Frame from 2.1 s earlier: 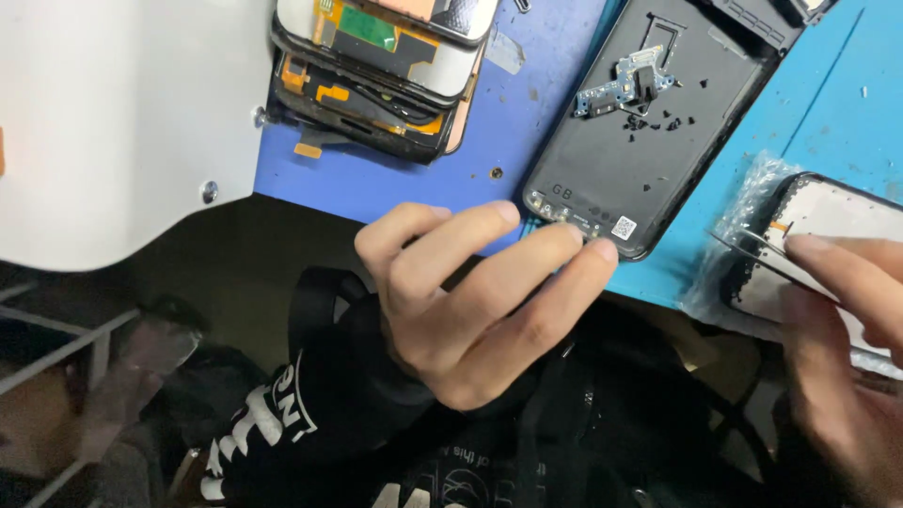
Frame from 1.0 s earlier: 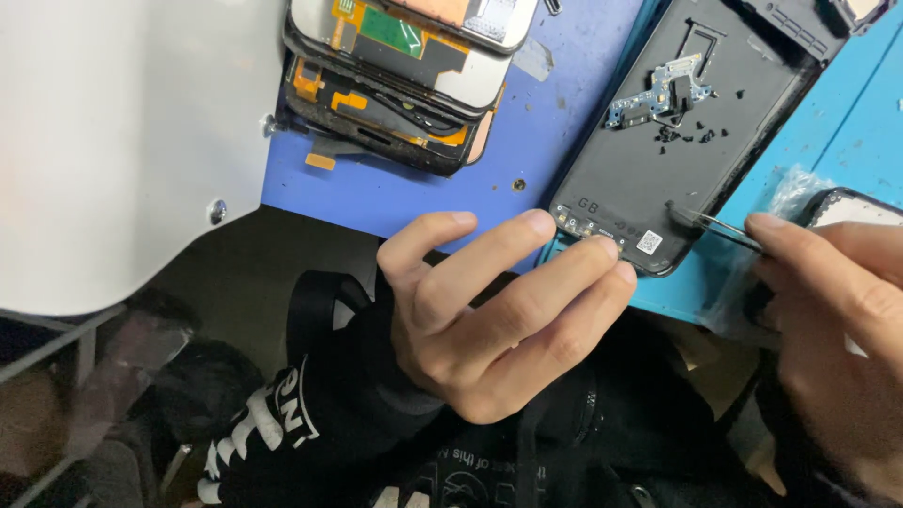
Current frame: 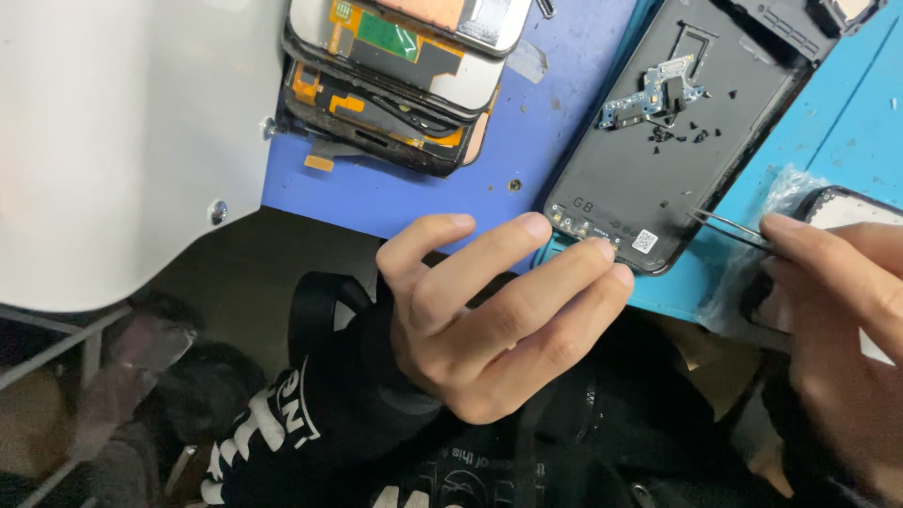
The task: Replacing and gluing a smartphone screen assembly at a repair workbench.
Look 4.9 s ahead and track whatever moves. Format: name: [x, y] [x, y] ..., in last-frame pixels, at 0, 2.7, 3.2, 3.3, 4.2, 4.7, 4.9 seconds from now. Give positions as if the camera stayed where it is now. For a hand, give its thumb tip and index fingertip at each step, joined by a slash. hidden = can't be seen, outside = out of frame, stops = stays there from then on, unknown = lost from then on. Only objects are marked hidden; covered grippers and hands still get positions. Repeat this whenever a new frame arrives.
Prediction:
curved metal tweezers: [769, 244] [810, 290] [774, 282] stops
tiny black phone part: hidden [728, 264] [699, 258] [697, 257] hidden hidden hidden
left hand: [589, 288]/[624, 281] [716, 359]/[711, 259] [710, 360]/[706, 252] [709, 359]/[706, 253] [707, 355]/[704, 251] stops
right hand: [788, 277]/[783, 250] [820, 332]/[845, 311] [809, 332]/[810, 304] [807, 332]/[807, 303] [797, 323]/[800, 301] stops

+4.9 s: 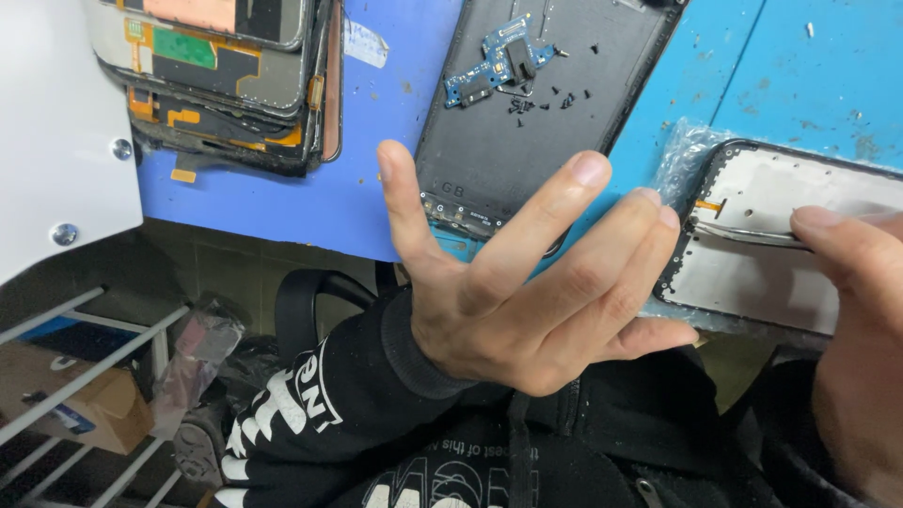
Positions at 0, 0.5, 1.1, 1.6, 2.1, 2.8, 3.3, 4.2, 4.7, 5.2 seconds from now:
curved metal tweezers: [780, 240] [776, 237] [782, 239] [801, 238] [781, 242] [792, 238] [782, 238] [782, 238] [782, 239] [788, 231]
right hand: [819, 282]/[818, 261] [806, 288]/[815, 251] [820, 280]/[822, 255] [833, 281]/[828, 259] [815, 295]/[821, 252] [819, 284]/[823, 258] [824, 280]/[818, 256] [821, 283]/[822, 252] [815, 283]/[826, 240] [822, 284]/[822, 252]

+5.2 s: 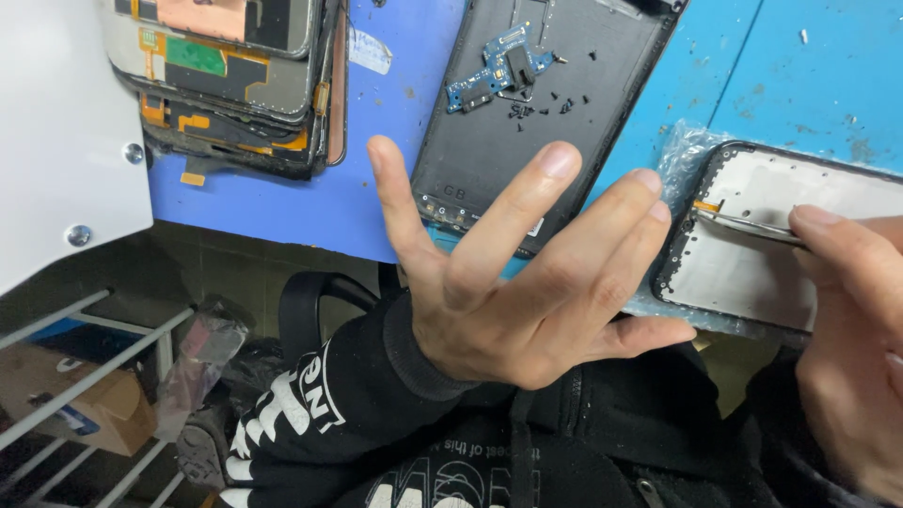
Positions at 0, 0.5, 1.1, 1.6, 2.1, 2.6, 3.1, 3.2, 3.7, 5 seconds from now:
curved metal tweezers: [783, 234] [785, 237] [776, 237] [777, 241] [852, 254] [832, 259] [805, 276] [801, 278] [810, 297] [756, 329]
tiny black phone part: hidden hidden hidden hidden [762, 220] [738, 221] hidden hidden hidden hidden
left hand: [660, 326]/[650, 205] [663, 326]/[646, 208] [662, 336]/[636, 218] [667, 336]/[641, 216] [687, 344]/[667, 237] [667, 237]/[699, 199] [668, 282]/[745, 236] [672, 290]/[747, 238] [679, 344]/[746, 288] [707, 355]/[720, 306]
right hand: [817, 287]/[817, 255] [825, 286]/[819, 254] [819, 275]/[809, 252] [815, 269]/[807, 245] [870, 300]/[894, 251] [852, 296]/[869, 276] [837, 306]/[841, 290] [833, 305]/[840, 284] [817, 327]/[843, 285] [755, 348]/[753, 314]

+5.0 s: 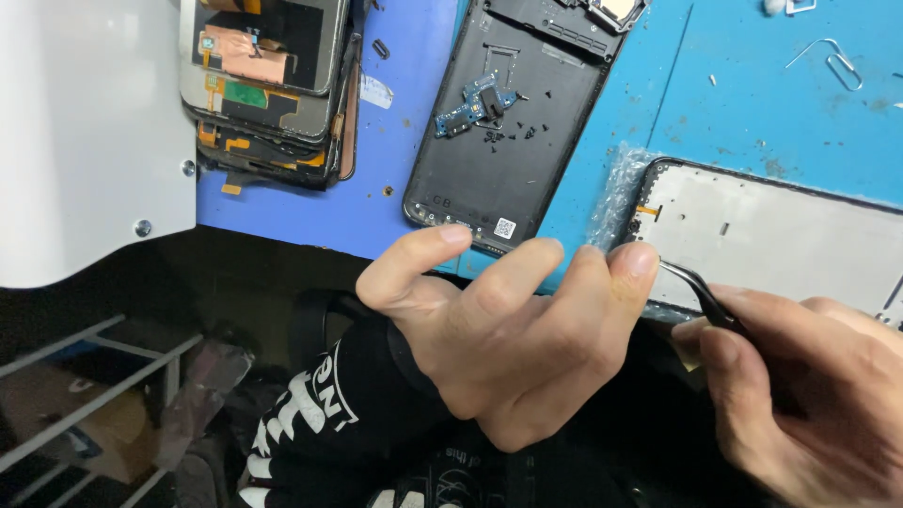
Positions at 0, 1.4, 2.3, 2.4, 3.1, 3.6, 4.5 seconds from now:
curved metal tweezers: [718, 310] [732, 317] [756, 313] [757, 314] [752, 323] stops
left hand: [640, 301]/[649, 261] [607, 291]/[642, 270] [623, 318]/[671, 253] [623, 320]/[671, 253] [636, 306]/[662, 246] [644, 312]/[660, 252] [645, 311]/[659, 256]
right hand: [718, 328]/[715, 298] [735, 331]/[753, 295] [764, 336]/[772, 291] [763, 335]/[771, 292] [761, 341]/[752, 304] [761, 345]/[766, 303] [762, 347]/[762, 304]

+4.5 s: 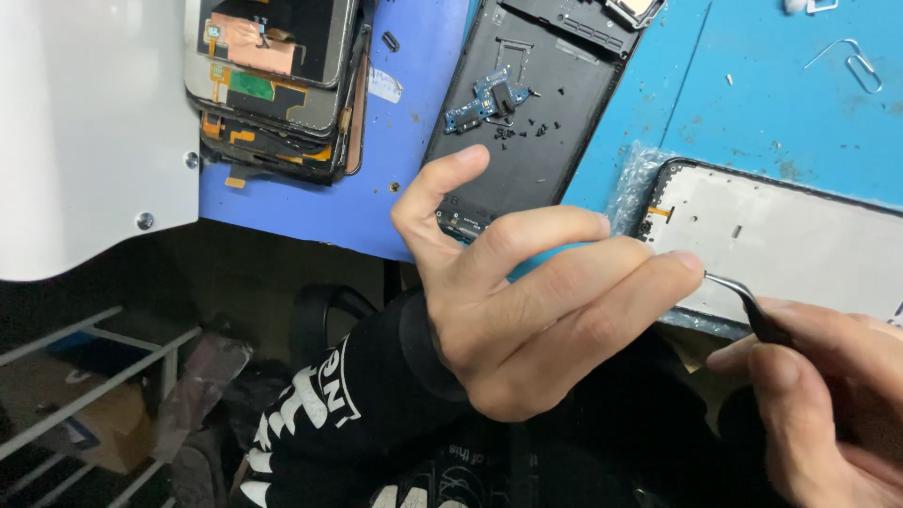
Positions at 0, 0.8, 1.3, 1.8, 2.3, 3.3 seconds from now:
tiny black phone part: hidden hidden [665, 257] [687, 268] hidden hidden
left hand: [663, 308]/[680, 252] [677, 266]/[673, 264] [661, 257]/[646, 250] [670, 268]/[659, 261] [676, 275]/[666, 265] [682, 287]/[689, 257]
right hand: [771, 347]/[772, 305] [759, 338]/[766, 300] [758, 339]/[764, 295] [761, 338]/[755, 297] [766, 340]/[761, 300] [794, 356]/[797, 309]

